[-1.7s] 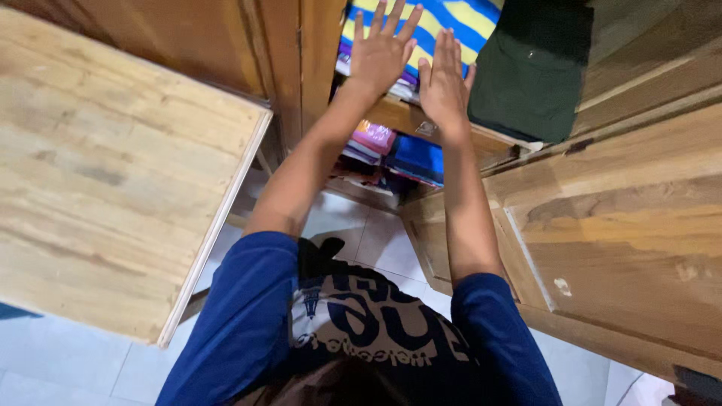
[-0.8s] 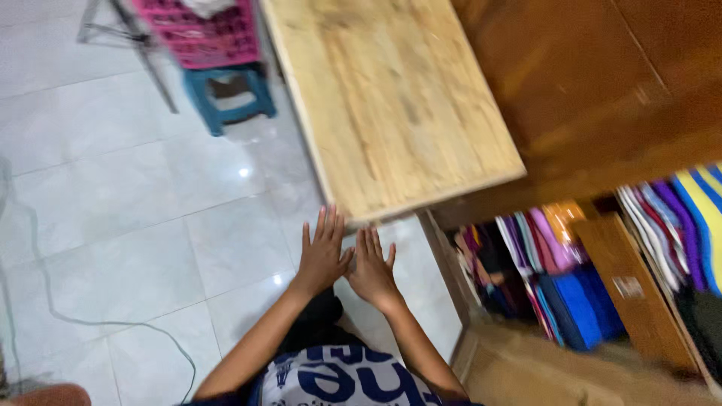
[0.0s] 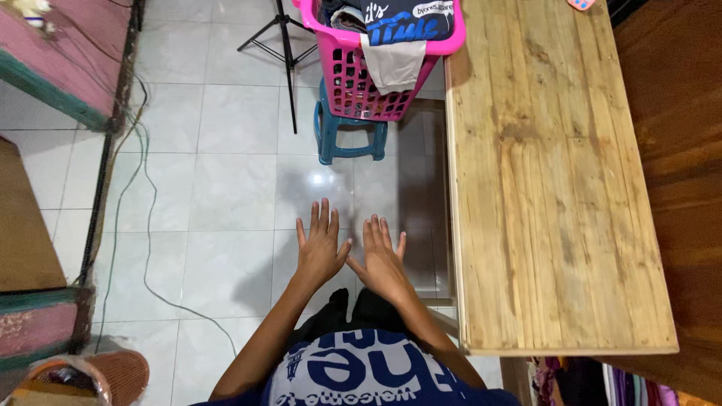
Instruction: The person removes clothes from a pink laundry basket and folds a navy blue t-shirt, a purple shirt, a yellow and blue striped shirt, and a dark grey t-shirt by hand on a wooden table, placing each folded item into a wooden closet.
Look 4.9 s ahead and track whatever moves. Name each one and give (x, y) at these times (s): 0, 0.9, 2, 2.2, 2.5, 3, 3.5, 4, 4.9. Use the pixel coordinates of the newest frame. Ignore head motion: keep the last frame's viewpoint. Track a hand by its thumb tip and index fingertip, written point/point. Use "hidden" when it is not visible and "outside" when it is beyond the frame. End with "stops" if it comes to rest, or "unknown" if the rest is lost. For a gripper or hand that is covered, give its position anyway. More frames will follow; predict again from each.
dark grey t-shirt with blue and white print: (404, 19) outside outside (534, 14) (649, 45) (608, 146) (595, 155) (604, 136) (600, 121)
left hand: (350, 243)/(333, 210) (380, 45)/(374, 22) outside (507, 25)/(518, 14) (614, 44)/(638, 47) (511, 149)/(540, 138) (506, 126)/(516, 126) (570, 64)/(568, 61) (468, 47)/(475, 49)
right hand: (347, 259)/(370, 221) (435, 14)/outside (509, 67)/(512, 66) (587, 152)/(586, 162) (547, 160)/(563, 161) (505, 182)/(518, 179) (531, 237)/(554, 237) (597, 309)/(615, 307) (518, 318)/(529, 318)

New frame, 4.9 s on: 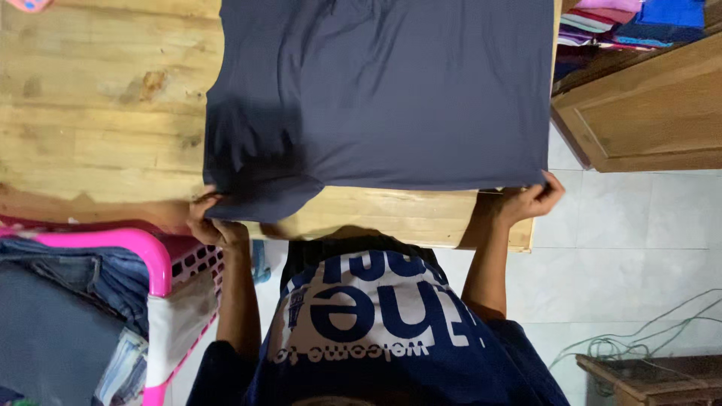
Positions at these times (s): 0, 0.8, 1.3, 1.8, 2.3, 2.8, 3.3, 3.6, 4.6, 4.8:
dark grey t-shirt with blue and white print: (378, 96) (387, 86) (365, 86) (344, 91) (359, 100) (375, 112) (378, 111) (381, 112) (385, 104) (383, 100)
left hand: (208, 210)/(206, 195) (230, 152)/(219, 139) (184, 153)/(182, 155) (169, 159)/(165, 157) (175, 168)/(171, 163) (202, 181)/(192, 176) (243, 155)/(236, 147) (251, 134)/(248, 129) (236, 149)/(236, 117) (237, 142)/(225, 117)
right hand: (536, 180)/(539, 169) (516, 124)/(537, 109) (544, 107)/(546, 98) (503, 92)/(513, 83) (532, 138)/(555, 115) (556, 170)/(570, 158) (410, 132)/(414, 116) (300, 117)/(293, 106) (315, 158)/(314, 153) (307, 169)/(303, 153)

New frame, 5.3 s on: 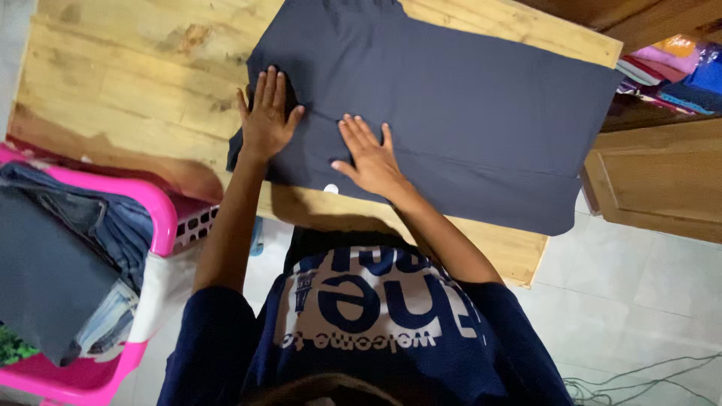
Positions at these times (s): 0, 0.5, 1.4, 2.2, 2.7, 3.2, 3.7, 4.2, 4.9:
dark grey t-shirt with blue and white print: (423, 118) (421, 135) (395, 145) (403, 144) (414, 142) stops
left hand: (302, 108)/(278, 73) (277, 44)/(270, 33) (234, 61)/(242, 53) (249, 25)/(261, 46) (287, 77)/(284, 72) (275, 105)/(286, 114) (275, 98)/(264, 85) (265, 93)/(266, 83) (271, 52)/(257, 24)
right hand: (335, 162)/(344, 120) (503, 82)/(502, 53) (548, 197)/(562, 185) (362, 103)/(361, 96) (351, 173)/(343, 166) (343, 174)/(341, 171) (344, 104)/(357, 73) (349, 101)/(339, 85) (301, 124)/(330, 66)

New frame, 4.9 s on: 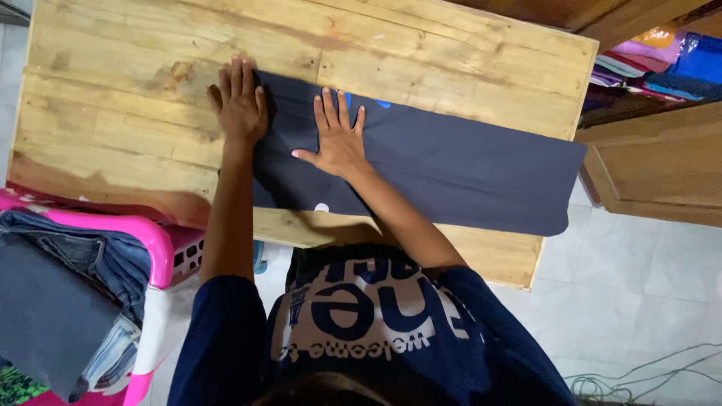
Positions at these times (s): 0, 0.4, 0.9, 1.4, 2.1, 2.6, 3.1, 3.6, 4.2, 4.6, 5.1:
dark grey t-shirt with blue and white print: (404, 160) (407, 172) (408, 166) (363, 160) (349, 155) (356, 162) (370, 165) (332, 145) (335, 153) (338, 155) (369, 140)
left hand: (261, 83)/(246, 56) (363, 132)/(343, 93) (426, 170)/(421, 128) (401, 159)/(399, 134) (417, 151)/(403, 114) (406, 197)/(391, 158) (400, 247)/(388, 199) (371, 219)/(376, 217) (326, 128)/(308, 93) (327, 154)/(305, 126) (300, 113)/(335, 97)
right hand: (294, 152)/(321, 93) (471, 148)/(507, 132) (573, 178)/(582, 192) (477, 163)/(489, 143) (429, 138)/(460, 115) (466, 176)/(494, 156) (435, 145)/(449, 104) (320, 138)/(320, 103) (343, 132)/(365, 102) (378, 158)/(403, 132) (367, 222)/(340, 193)

